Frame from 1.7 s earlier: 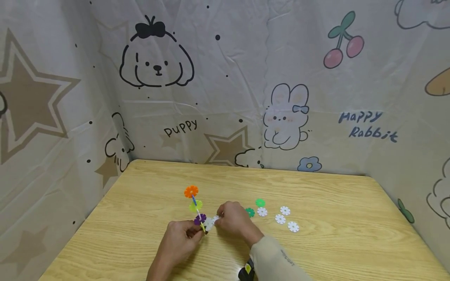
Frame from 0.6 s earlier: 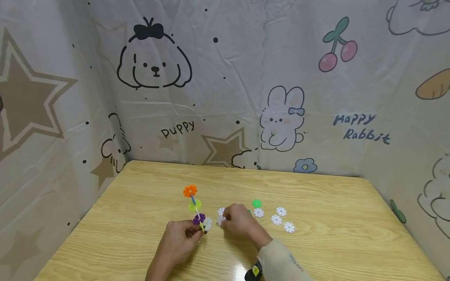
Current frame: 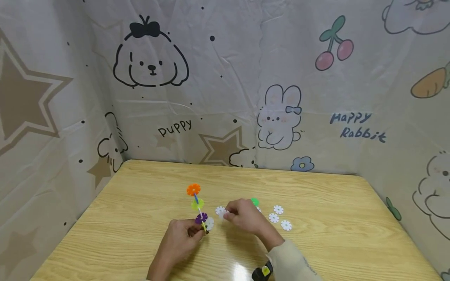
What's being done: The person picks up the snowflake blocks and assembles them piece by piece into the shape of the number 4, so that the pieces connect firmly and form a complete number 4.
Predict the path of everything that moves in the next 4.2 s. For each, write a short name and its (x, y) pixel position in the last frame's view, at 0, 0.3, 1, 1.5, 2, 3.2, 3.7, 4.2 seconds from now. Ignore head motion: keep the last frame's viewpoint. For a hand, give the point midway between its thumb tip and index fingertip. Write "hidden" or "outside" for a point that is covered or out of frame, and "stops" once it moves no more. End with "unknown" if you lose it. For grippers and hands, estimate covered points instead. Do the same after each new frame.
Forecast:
white snowflake block: (226, 214) (226, 212) (216, 218) (217, 218) (218, 217) (219, 217) (218, 219) (218, 220)
left hand: (206, 228) (207, 229) (209, 230) (211, 230) (212, 228) (212, 222) (215, 220) (216, 219)

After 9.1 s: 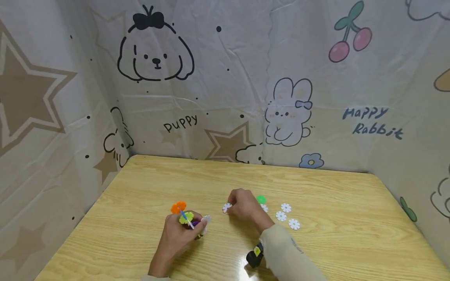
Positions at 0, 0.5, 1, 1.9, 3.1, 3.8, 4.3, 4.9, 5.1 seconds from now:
multicolored snowflake block assembly: (190, 223) (194, 223) (200, 224) (206, 223) (208, 223) stops
white snowflake block: (206, 219) (210, 220) (214, 220) (219, 220) (220, 220) stops
white snowflake block: (227, 208) (231, 209) (235, 208) (230, 208) (223, 212) (222, 215) (223, 217) stops
left hand: (206, 220) (209, 220) (213, 221) (218, 220) stops
right hand: (228, 206) (231, 209) (236, 208) (231, 209) (224, 211) (224, 215) (225, 217) stops

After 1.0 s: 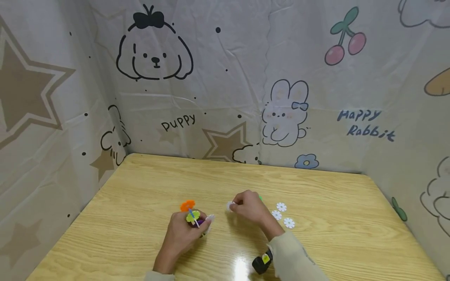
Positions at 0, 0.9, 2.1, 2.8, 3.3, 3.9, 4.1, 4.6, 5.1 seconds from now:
multicolored snowflake block assembly: (196, 222) (202, 221) (205, 221) (205, 224) (206, 224) (206, 223) (206, 223) (203, 223) (197, 223)
white snowflake block: (231, 206) (226, 206) (220, 210) (219, 213) (220, 214) (223, 214) (223, 214) (220, 215) (214, 212)
right hand: (233, 207) (227, 207) (220, 209) (221, 213) (222, 215) (225, 215) (225, 215) (221, 214) (223, 204)

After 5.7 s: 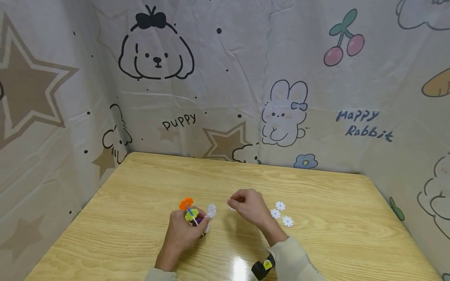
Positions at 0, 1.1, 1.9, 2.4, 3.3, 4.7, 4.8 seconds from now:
multicolored snowflake block assembly: (195, 220) (193, 222) (189, 222) (190, 222) (204, 220) (214, 220) (214, 220)
white snowflake block: (210, 215) (209, 217) (204, 217) (205, 217) (219, 218) (229, 219) (229, 219)
white snowflake block: (212, 209) (211, 212) (207, 212) (207, 212) (221, 213) (232, 214) (232, 214)
left hand: (208, 216) (207, 218) (203, 218) (203, 219) (216, 219) (226, 219) (226, 219)
right hand: (228, 200) (233, 200) (232, 204) (233, 204) (241, 204) stops

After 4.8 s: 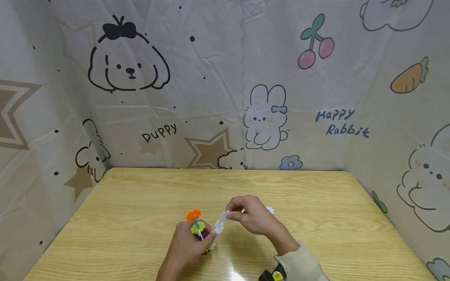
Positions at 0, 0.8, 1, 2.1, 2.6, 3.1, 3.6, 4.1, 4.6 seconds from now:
multicolored snowflake block assembly: (200, 234) (202, 235) (202, 236) (203, 239) (201, 235) (197, 235) (196, 234) (193, 235) (189, 234)
white snowflake block: (219, 226) (220, 227) (220, 228) (221, 230) (221, 228) (218, 229) (215, 229) (212, 230) (208, 229)
white snowflake block: (226, 216) (224, 220) (223, 220) (223, 222) (223, 221) (221, 222) (218, 222) (215, 223) (212, 221)
left hand: (214, 232) (215, 233) (215, 234) (215, 235) (215, 232) (214, 224) (213, 219) (213, 222) (208, 222)
right hand: (226, 213) (224, 216) (224, 217) (224, 219) (224, 218) (222, 219) (218, 219) (215, 221) (218, 214)

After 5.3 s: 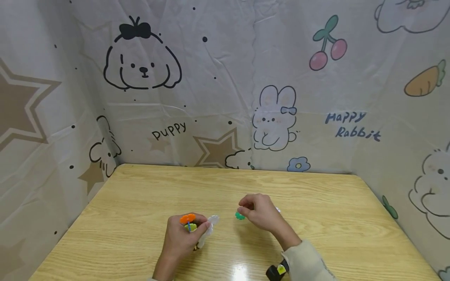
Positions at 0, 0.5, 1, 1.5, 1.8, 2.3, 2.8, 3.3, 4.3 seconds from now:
dark green snowflake block: (240, 215) (240, 215) (239, 213) (239, 214) (240, 214) (244, 217) (244, 214) (239, 209) (224, 209)
right hand: (237, 206) (238, 207) (238, 213) (239, 213) (239, 212) (242, 216) (244, 213) (240, 210) (224, 211)

